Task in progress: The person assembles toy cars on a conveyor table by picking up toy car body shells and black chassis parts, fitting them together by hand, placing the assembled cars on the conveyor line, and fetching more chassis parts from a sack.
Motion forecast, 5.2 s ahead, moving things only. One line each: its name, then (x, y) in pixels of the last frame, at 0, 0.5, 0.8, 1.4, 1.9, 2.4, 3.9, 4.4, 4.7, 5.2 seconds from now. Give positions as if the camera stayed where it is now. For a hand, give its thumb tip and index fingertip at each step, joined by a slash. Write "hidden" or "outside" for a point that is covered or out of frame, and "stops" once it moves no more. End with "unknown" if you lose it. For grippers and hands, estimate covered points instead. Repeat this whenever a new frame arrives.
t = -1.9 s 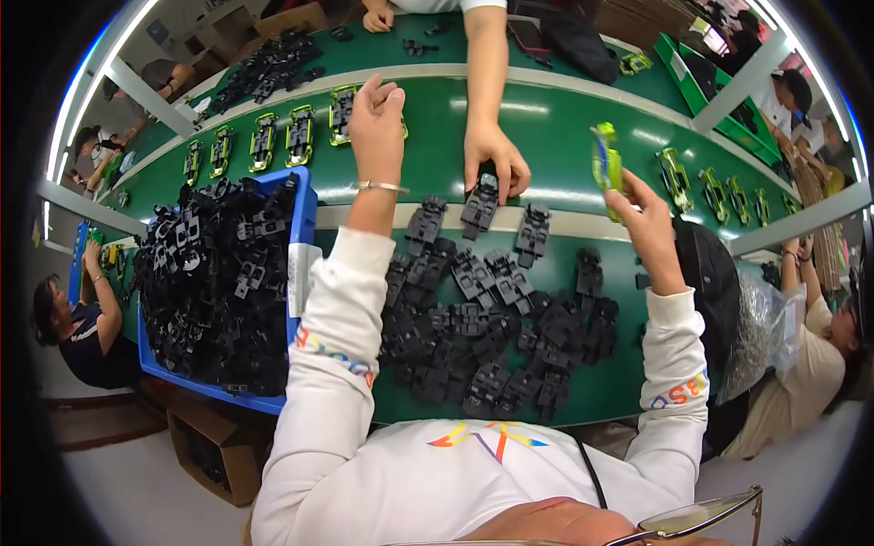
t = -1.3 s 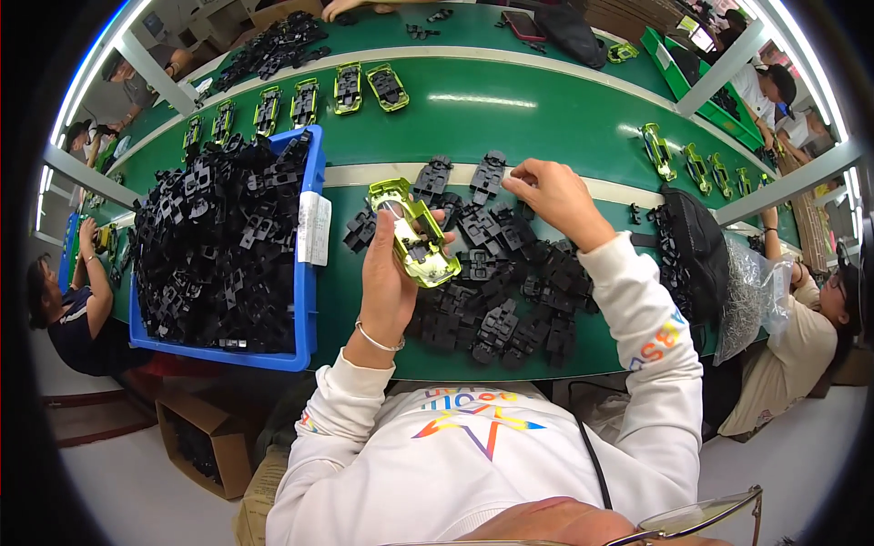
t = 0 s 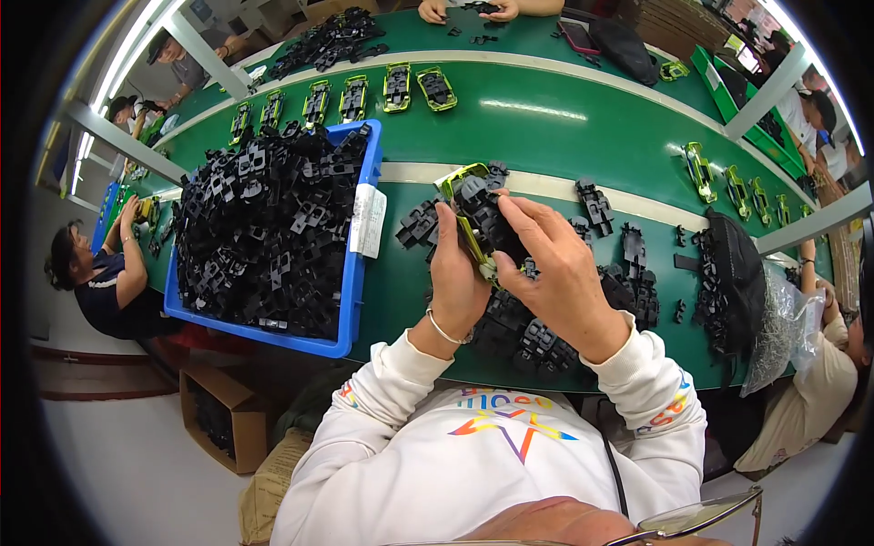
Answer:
black plastic chassis: (483, 212) (478, 216) (474, 216) (491, 220) (487, 221) (486, 226) stops
left hand: (436, 206)/(490, 189) (426, 215)/(490, 190) (426, 220)/(485, 197) (439, 218)/(498, 191) (433, 222)/(475, 189) (428, 224)/(474, 195) (451, 226)/(493, 201) (440, 221)/(498, 204) (432, 216)/(495, 198) (455, 231)/(487, 218)
right hand: (504, 259)/(508, 202) (500, 266)/(505, 212) (500, 266)/(499, 216) (513, 275)/(514, 234) (507, 264)/(514, 225) (507, 259)/(510, 224) (504, 268)/(512, 225) (502, 271)/(507, 228) stops

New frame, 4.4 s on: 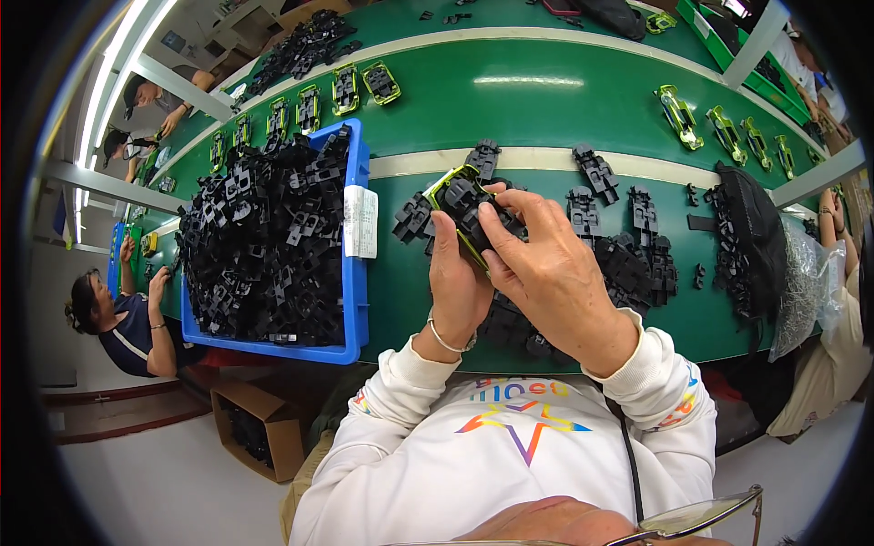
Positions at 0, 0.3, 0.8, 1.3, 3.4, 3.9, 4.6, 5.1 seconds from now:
lime green car body shell: (470, 218) (467, 214) (471, 222) (464, 221) (506, 239) (519, 246) (496, 226) (499, 230)
black plastic chassis: (472, 213) (468, 210) (471, 216) (464, 214) (504, 229) (518, 236) (492, 218) (494, 220)
left hand: (424, 213)/(484, 186) (415, 210)/(481, 180) (442, 221)/(476, 202) (431, 222)/(478, 191) (502, 227)/(504, 189) (515, 234)/(498, 181) (499, 217)/(501, 188) (502, 220)/(488, 184)
right hand: (496, 257)/(494, 211) (493, 257)/(489, 211) (495, 258)/(492, 216) (496, 265)/(487, 216) (533, 217)/(531, 174) (510, 193)/(501, 196) (516, 233)/(503, 211) (515, 206)/(506, 186)

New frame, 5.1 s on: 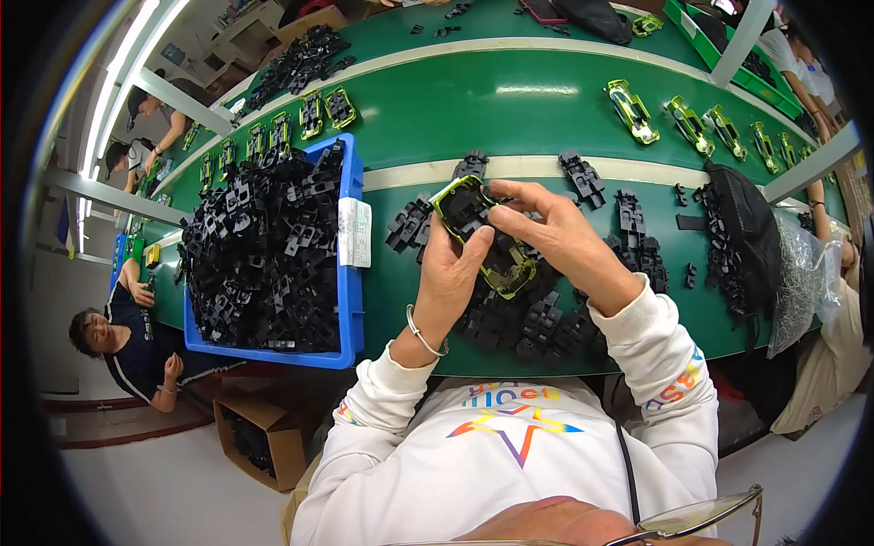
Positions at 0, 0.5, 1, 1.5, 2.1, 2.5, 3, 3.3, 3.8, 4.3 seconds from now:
lime green car body shell: (483, 236) (472, 247) (465, 224) (487, 136) (368, 106) (362, 105) (348, 105) stops
lime green car body shell: (631, 111) (631, 111) (631, 111) (631, 111) (631, 111) (598, 87) (491, 126) (395, 238) (343, 244) (335, 242)
black plastic chassis: (478, 227) (468, 239) (463, 218) (486, 132) (368, 104) (362, 103) (348, 102) stops
black plastic chassis: (470, 168) (470, 168) (470, 168) (470, 168) (470, 168) (470, 168) (470, 168) (470, 168) (454, 165) (409, 186)
left hand: (486, 227)/(474, 193) (480, 246)/(448, 192) (467, 216)/(455, 180) (482, 119)/(478, 119) (368, 93)/(352, 98) (393, 70)/(374, 70) (506, 150)/(518, 147) (369, 226)/(405, 209) (369, 232)/(397, 211) (357, 230)/(393, 198)
right hand: (497, 212)/(491, 194) (461, 221)/(451, 220) (484, 240)/(479, 246) (503, 158)/(499, 178) (627, 155)/(626, 146) (606, 128)/(629, 106) (541, 194)/(543, 146) (502, 169)/(504, 153) (459, 185)/(469, 144) (443, 213)/(443, 162)

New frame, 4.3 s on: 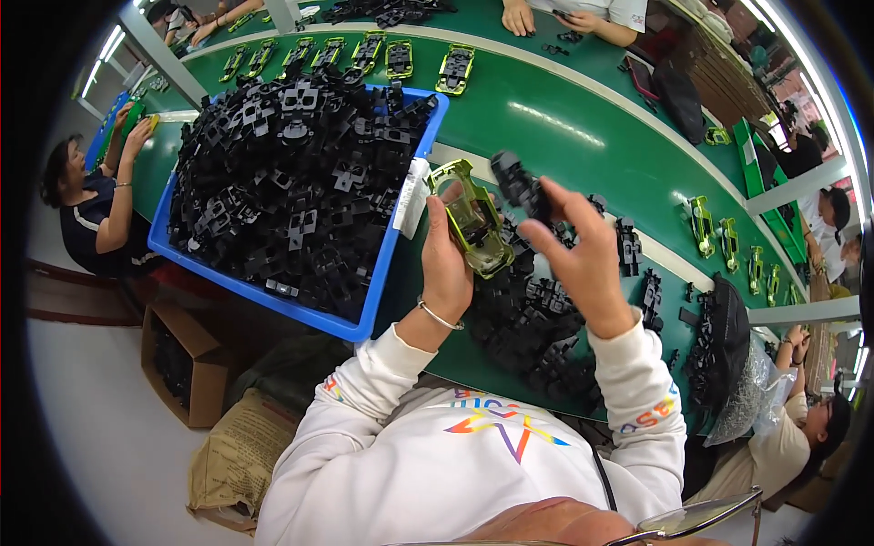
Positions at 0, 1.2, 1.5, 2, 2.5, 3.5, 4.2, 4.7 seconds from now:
lime green car body shell: (471, 218) (532, 246) (547, 242) (559, 255) (563, 250) (573, 225) (483, 100) (472, 78)
lime green car body shell: (701, 225) (701, 225) (701, 225) (701, 225) (701, 225) (701, 225) (701, 225) (686, 215)
black plastic chassis: (522, 188) (549, 244) (545, 234) (555, 247) (561, 241) (573, 217) (484, 97) (473, 76)
left hand: (424, 199)/(469, 183) (490, 224)/(530, 218) (526, 239)/(531, 212) (535, 237)/(533, 206) (549, 243)/(552, 201) (559, 201)/(559, 199) (487, 97)/(478, 91) (466, 84)/(453, 82)
right hand: (526, 226)/(548, 180) (533, 284)/(562, 233) (539, 282)/(566, 228) (553, 288)/(579, 221) (558, 258)/(545, 274) (568, 231)/(551, 250) (642, 224)/(632, 217) (676, 232)/(696, 225)

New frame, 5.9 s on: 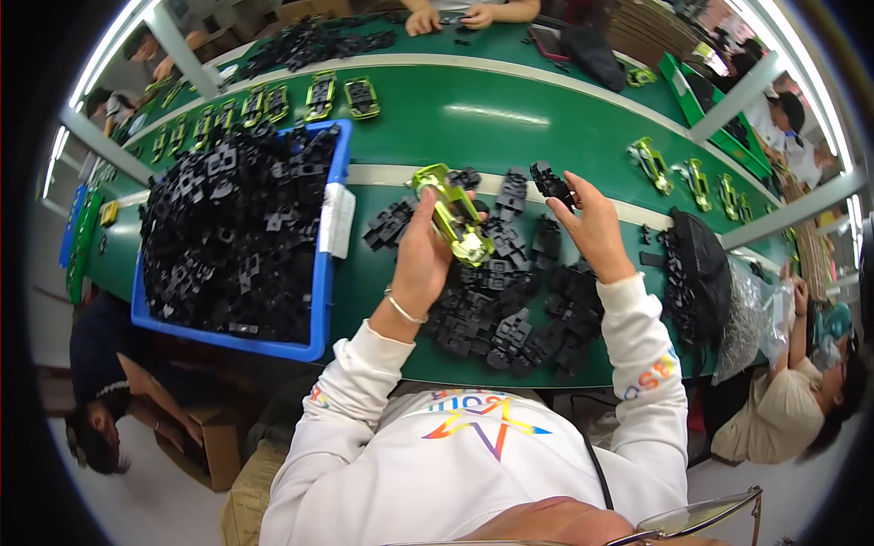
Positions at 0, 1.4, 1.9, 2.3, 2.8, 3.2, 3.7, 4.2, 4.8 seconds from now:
lime green car body shell: (452, 214) (468, 218) (467, 222) (476, 219) (481, 218) (482, 206) (481, 146) (368, 104) (364, 95)
lime green car body shell: (650, 165) (650, 165) (650, 165) (650, 165) (650, 165) (650, 165) (650, 165) (650, 165) (604, 139)
black plastic chassis: (552, 186) (463, 213) (459, 216) (471, 211) (477, 210) (477, 197) (480, 140) (368, 102) (364, 92)
left hand: (425, 192)/(452, 183) (449, 222)/(464, 194) (446, 213)/(461, 182) (471, 204)/(477, 179) (471, 199)/(475, 181) (477, 197)/(472, 191) (481, 136)/(460, 126) (367, 95)/(350, 96) (437, 78)/(411, 74)
right hand: (554, 200)/(568, 173) (488, 263)/(481, 218) (484, 248)/(489, 200) (476, 232)/(477, 253) (479, 230)/(469, 243) (481, 217)/(469, 223) (492, 178)/(475, 195) (610, 180)/(609, 175) (597, 157)/(607, 155)

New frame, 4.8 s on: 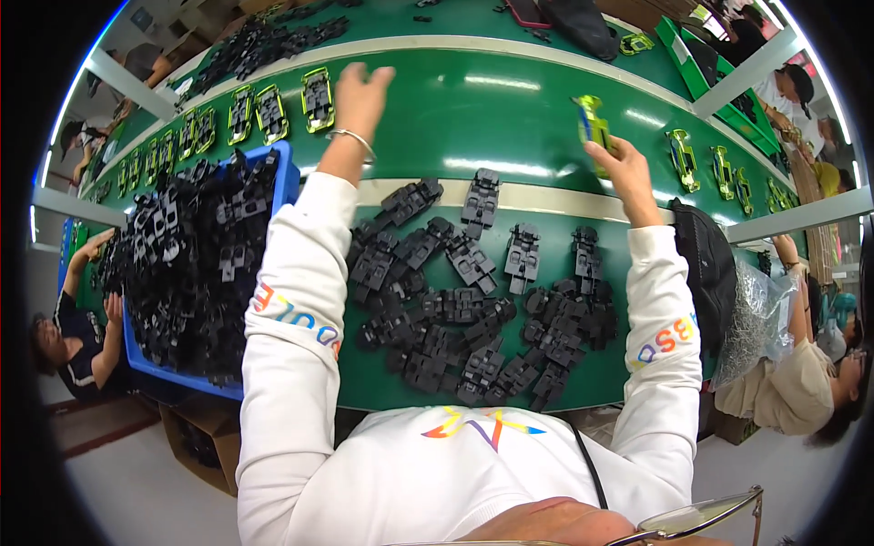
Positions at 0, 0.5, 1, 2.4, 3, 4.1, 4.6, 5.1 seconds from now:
lime green car body shell: (593, 132) (374, 232) (356, 287) (369, 309) (378, 307) (392, 332) (413, 345) (444, 347)
black plastic chassis: (481, 201) (484, 201) (506, 214) (384, 286) (387, 285) (402, 283) (421, 295) (449, 305)
left hand: (390, 68)/(364, 65) (336, 198)/(376, 180) (339, 246)/(372, 231) (354, 272)/(402, 245) (355, 279)/(399, 248) (401, 290)/(421, 260) (416, 281)/(427, 255) (444, 294)/(455, 254)
right hand: (587, 145)/(600, 139) (481, 215)/(481, 191) (492, 222)/(520, 201) (414, 319)/(416, 274) (424, 317)/(421, 278) (443, 334)/(425, 305) (459, 328)/(439, 300) (447, 256)/(442, 257)

